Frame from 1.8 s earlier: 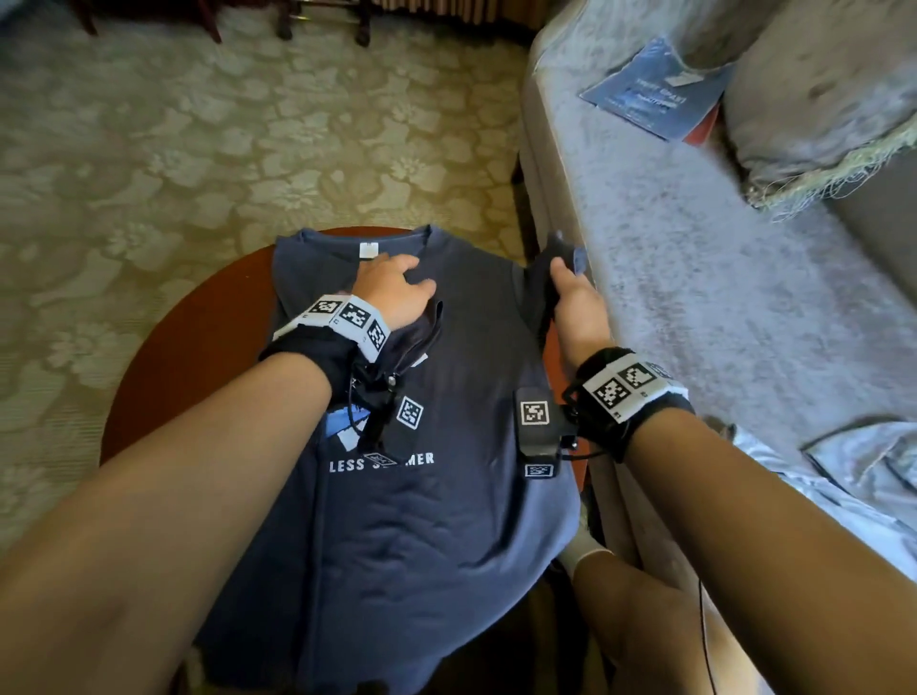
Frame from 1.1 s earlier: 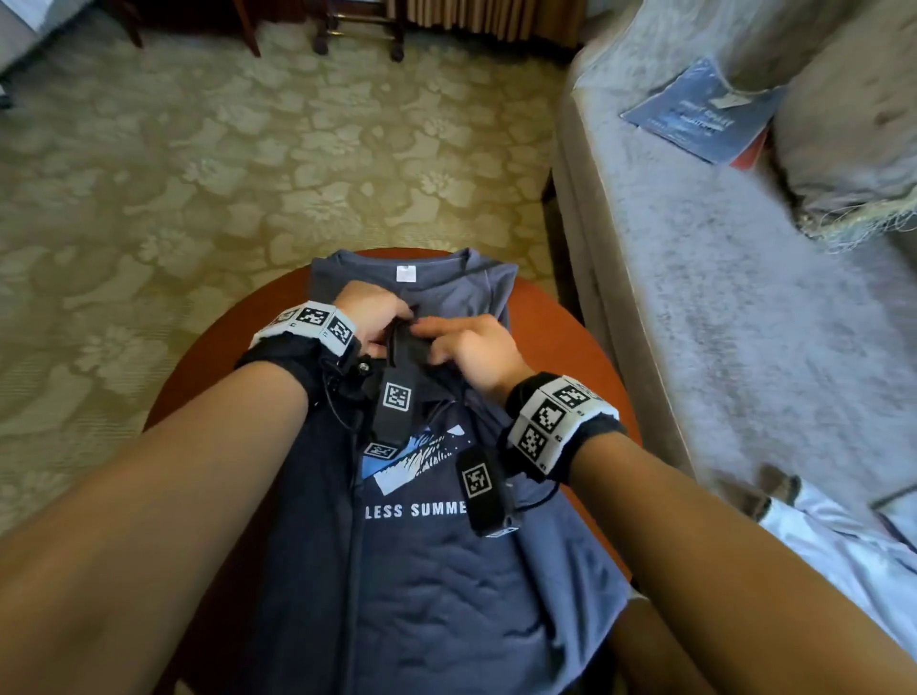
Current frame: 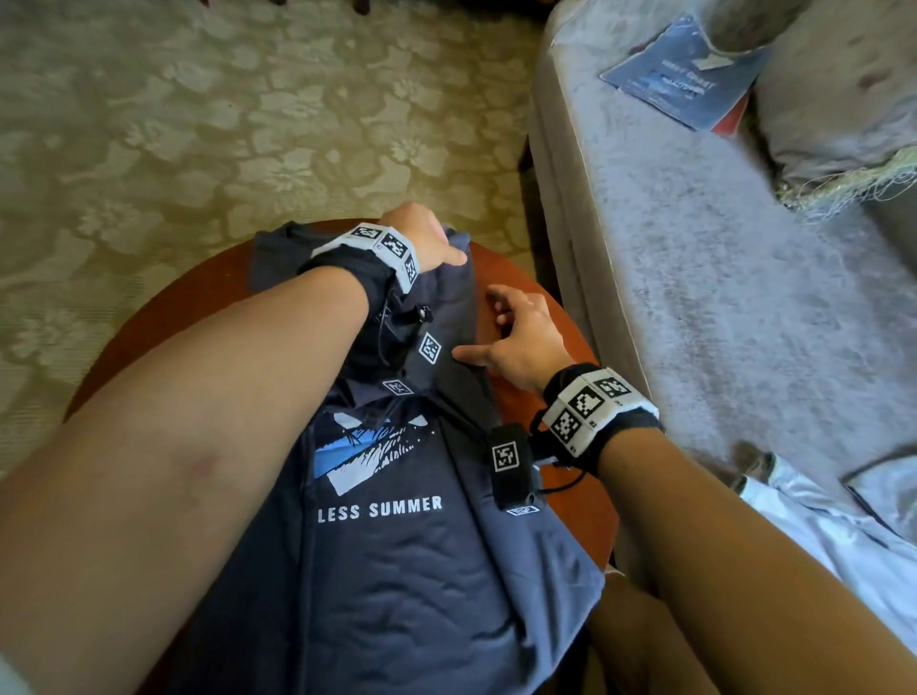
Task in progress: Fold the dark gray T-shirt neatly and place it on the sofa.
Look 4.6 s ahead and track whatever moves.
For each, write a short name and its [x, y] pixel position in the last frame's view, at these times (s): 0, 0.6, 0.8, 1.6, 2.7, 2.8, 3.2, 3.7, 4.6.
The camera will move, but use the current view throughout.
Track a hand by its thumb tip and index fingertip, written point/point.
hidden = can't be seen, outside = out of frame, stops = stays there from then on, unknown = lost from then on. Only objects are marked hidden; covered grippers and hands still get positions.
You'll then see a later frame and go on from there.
dark gray T-shirt: [394, 480] [390, 481] [389, 489] [395, 489] [343, 612] [343, 616] [357, 552] [375, 494] [372, 481]
left hand: [471, 253]/[450, 250] [418, 224]/[422, 220] [401, 241]/[404, 239] [447, 593]/[449, 619] [437, 653]/[442, 636] [441, 651]/[442, 617] [440, 594]/[427, 556] [407, 405]/[404, 431] [322, 330]/[316, 357]
right hand: [453, 350]/[491, 287] [450, 349]/[487, 286] [479, 334]/[506, 307] [607, 629]/[590, 616] outside outside [548, 669]/[524, 662] [484, 462]/[494, 461] [470, 404]/[484, 397]

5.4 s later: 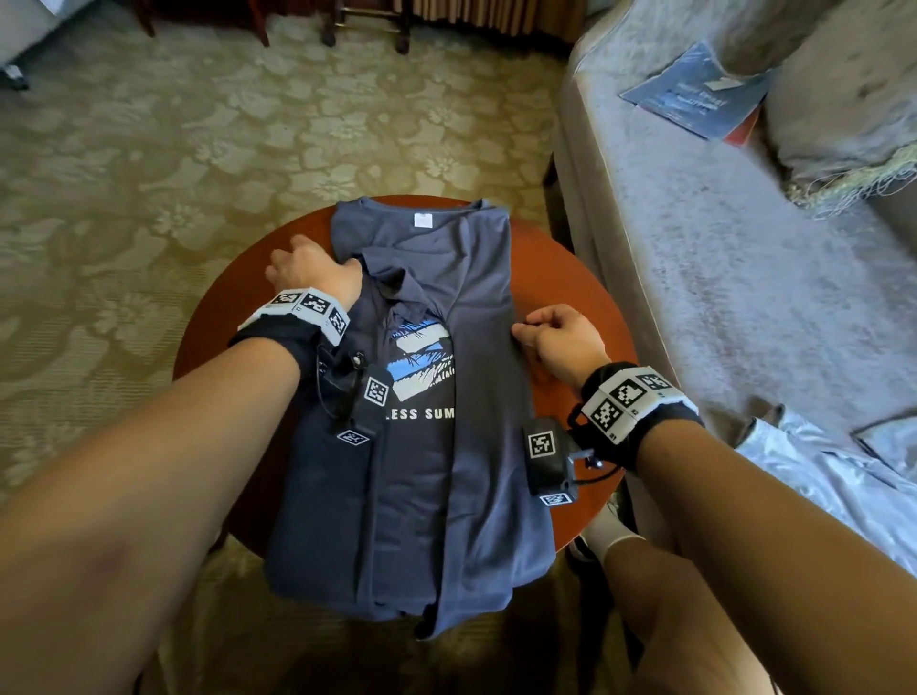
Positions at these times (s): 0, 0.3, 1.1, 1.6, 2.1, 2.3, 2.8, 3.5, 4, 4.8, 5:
dark gray T-shirt: [420, 398] [420, 399] [422, 372] [426, 324] [415, 399] [416, 399] [418, 396] [418, 398] [418, 401] [412, 422] [411, 418]
left hand: [350, 260]/[312, 253] [354, 238]/[343, 258] [347, 190]/[331, 188] [344, 126]/[335, 120] [275, 299]/[320, 290] [305, 292]/[308, 289] [330, 280]/[311, 284] [332, 321]/[314, 345] [329, 416]/[291, 417] [266, 561]/[319, 523] [308, 555]/[319, 515]
right hand: [511, 325]/[525, 323] [493, 262]/[519, 266] [486, 198]/[491, 193] [511, 137]/[517, 128] [549, 310]/[508, 301] [543, 315]/[518, 310] [506, 316]/[521, 313] [512, 338]/[534, 361] [533, 460]/[542, 432] [547, 573]/[494, 524] [522, 555]/[494, 521]

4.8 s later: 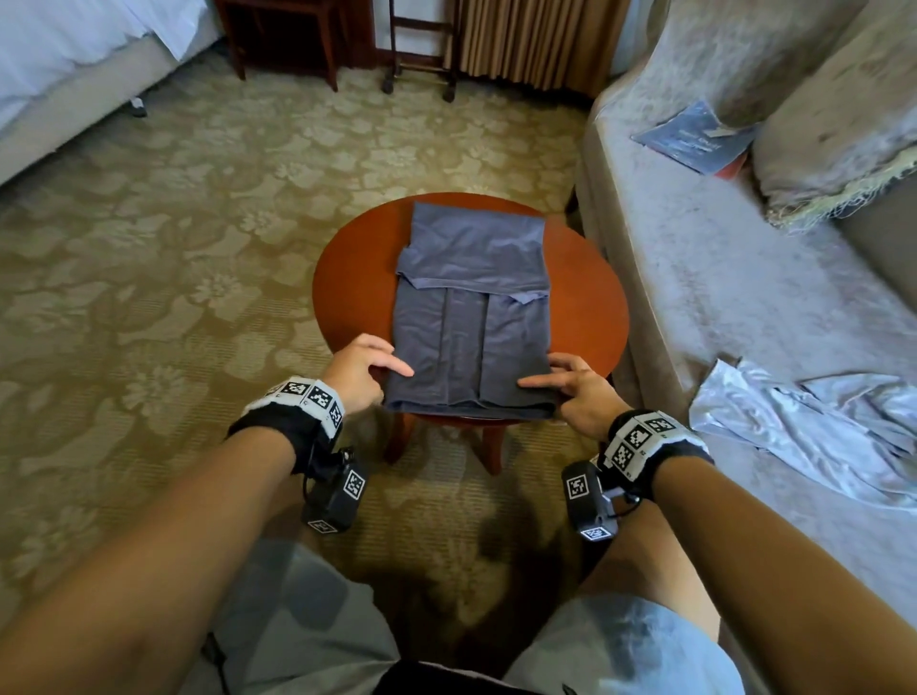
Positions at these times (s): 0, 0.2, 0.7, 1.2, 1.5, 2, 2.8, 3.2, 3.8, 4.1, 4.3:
dark gray T-shirt: [473, 311] [473, 308] [474, 314] [483, 306] [468, 310] [472, 312] [470, 304] [487, 290] [487, 351] [486, 356] [487, 358]
left hand: [372, 395]/[409, 372] [401, 390]/[407, 370] [393, 348]/[394, 351] [405, 254]/[405, 268] [408, 252]/[403, 262] [471, 287]/[467, 260] [436, 269]/[421, 247] [439, 250]/[438, 226] [402, 320]/[428, 315] [424, 377]/[422, 347] [416, 385]/[422, 356]
right hand: [555, 419]/[521, 386] [539, 405]/[521, 384] [562, 357]/[554, 353] [559, 263]/[551, 261] [527, 262]/[531, 270] [474, 283]/[474, 257] [511, 273]/[520, 257] [552, 274]/[551, 257] [559, 367]/[563, 344] [540, 400]/[551, 364] [547, 405]/[554, 373]

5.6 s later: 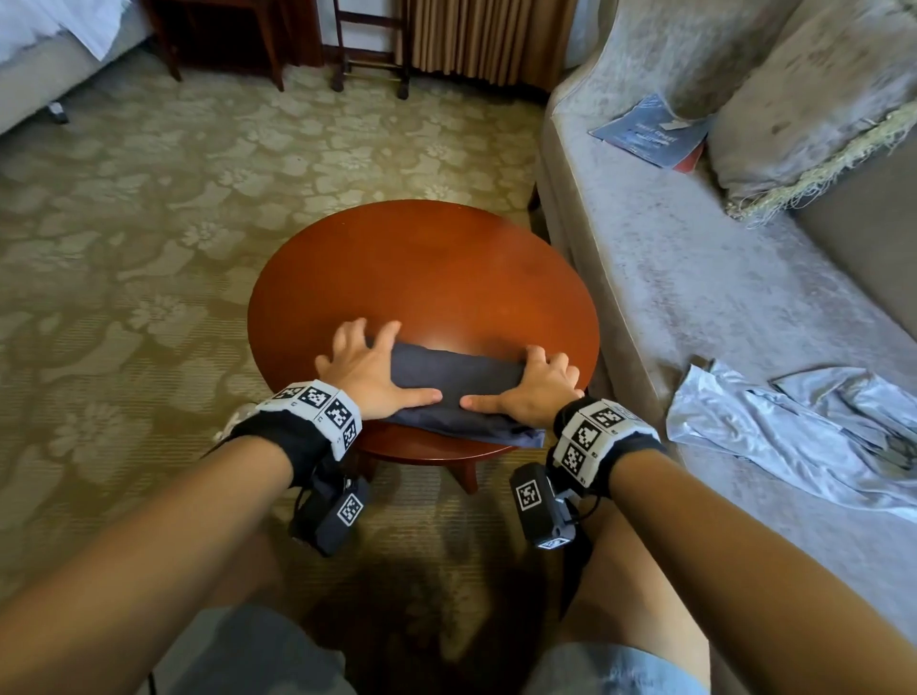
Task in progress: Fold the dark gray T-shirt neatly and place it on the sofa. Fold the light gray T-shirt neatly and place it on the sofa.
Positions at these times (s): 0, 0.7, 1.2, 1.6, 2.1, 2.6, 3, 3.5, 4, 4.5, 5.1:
dark gray T-shirt: [456, 391] [599, 392] outside outside outside outside outside hidden hidden hidden hidden
light gray T-shirt: [802, 430] [802, 430] [802, 430] [802, 430] [802, 430] [802, 430] [802, 430] [848, 441] [832, 438] [741, 352] [512, 365]
left hand: [440, 394]/[396, 324] [553, 366]/[534, 341] outside outside outside outside outside [835, 405]/[831, 398] [822, 390]/[788, 404] [788, 288]/[765, 269] [502, 246]/[543, 181]
right hand: [460, 400]/[527, 357] [633, 418]/[649, 417] outside outside outside outside outside outside [905, 445]/[906, 440] [888, 385]/[818, 337] [594, 263]/[590, 174]

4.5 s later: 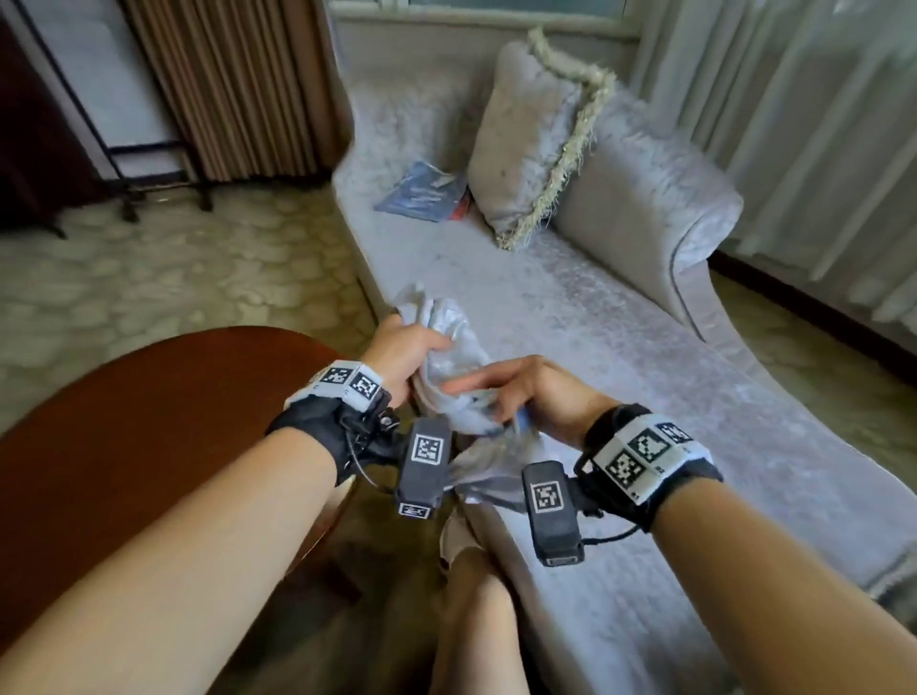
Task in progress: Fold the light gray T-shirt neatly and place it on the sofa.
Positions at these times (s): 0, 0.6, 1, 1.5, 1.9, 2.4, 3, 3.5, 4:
light gray T-shirt: [461, 401] [129, 574] outside outside [58, 617] [46, 635] [36, 594] outside [12, 626]
left hand: [449, 347]/[440, 330] outside outside outside outside outside outside outside outside
right hand: [502, 424]/[444, 399] [170, 430]/[204, 320] outside outside [56, 367]/[61, 376] [261, 341]/[261, 334] [259, 322]/[253, 349] [295, 305]/[288, 336] [262, 290]/[297, 291]

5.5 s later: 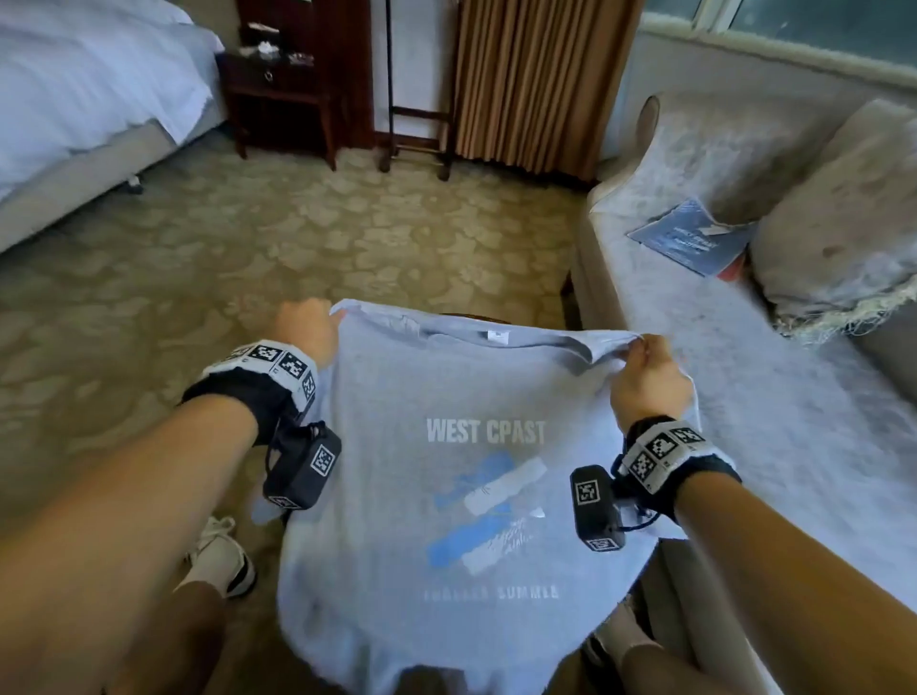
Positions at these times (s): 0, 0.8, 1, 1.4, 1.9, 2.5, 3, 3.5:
light gray T-shirt: [480, 494] [454, 468] [460, 462] [452, 449] [462, 444] [470, 452] [472, 474] [468, 472]
left hand: [337, 310]/[319, 329] [348, 335]/[332, 359] [338, 352]/[327, 391] [305, 339]/[302, 346] [302, 359]/[295, 359] [387, 285]/[382, 274] [379, 329]/[390, 321] [400, 297]/[407, 297]
right hand: [645, 345]/[637, 352] [478, 335]/[494, 315] [393, 361]/[406, 337] [371, 355]/[388, 327] [375, 358]/[394, 330] [420, 332]/[431, 307] [442, 377]/[478, 354] [477, 361]/[468, 340]

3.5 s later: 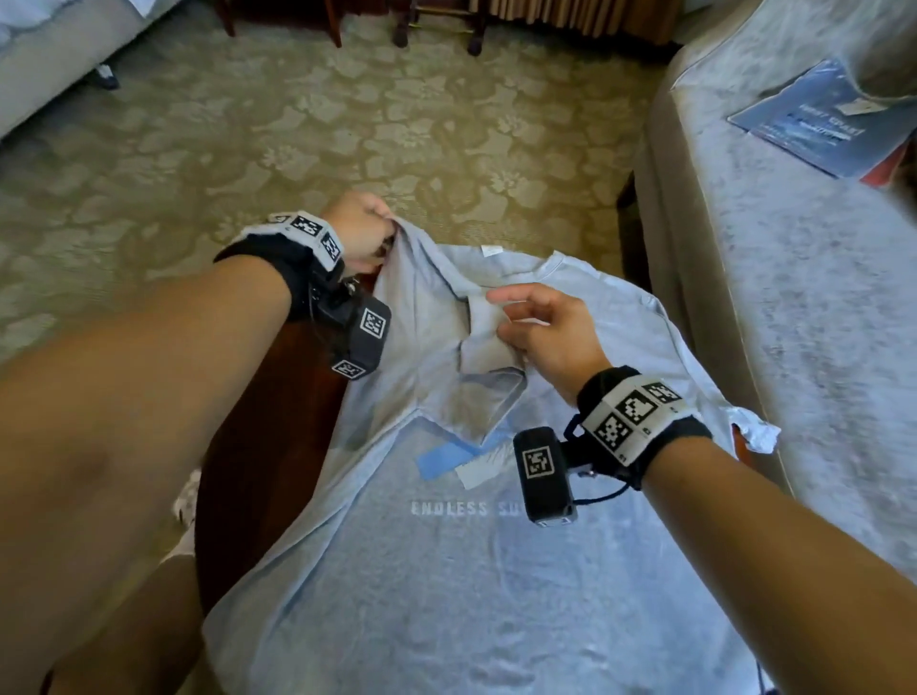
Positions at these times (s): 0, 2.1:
light gray T-shirt: [487, 494] [519, 567]
left hand: [390, 228]/[400, 229] [274, 631]/[254, 605]
right hand: [505, 330]/[492, 300] [390, 638]/[390, 582]

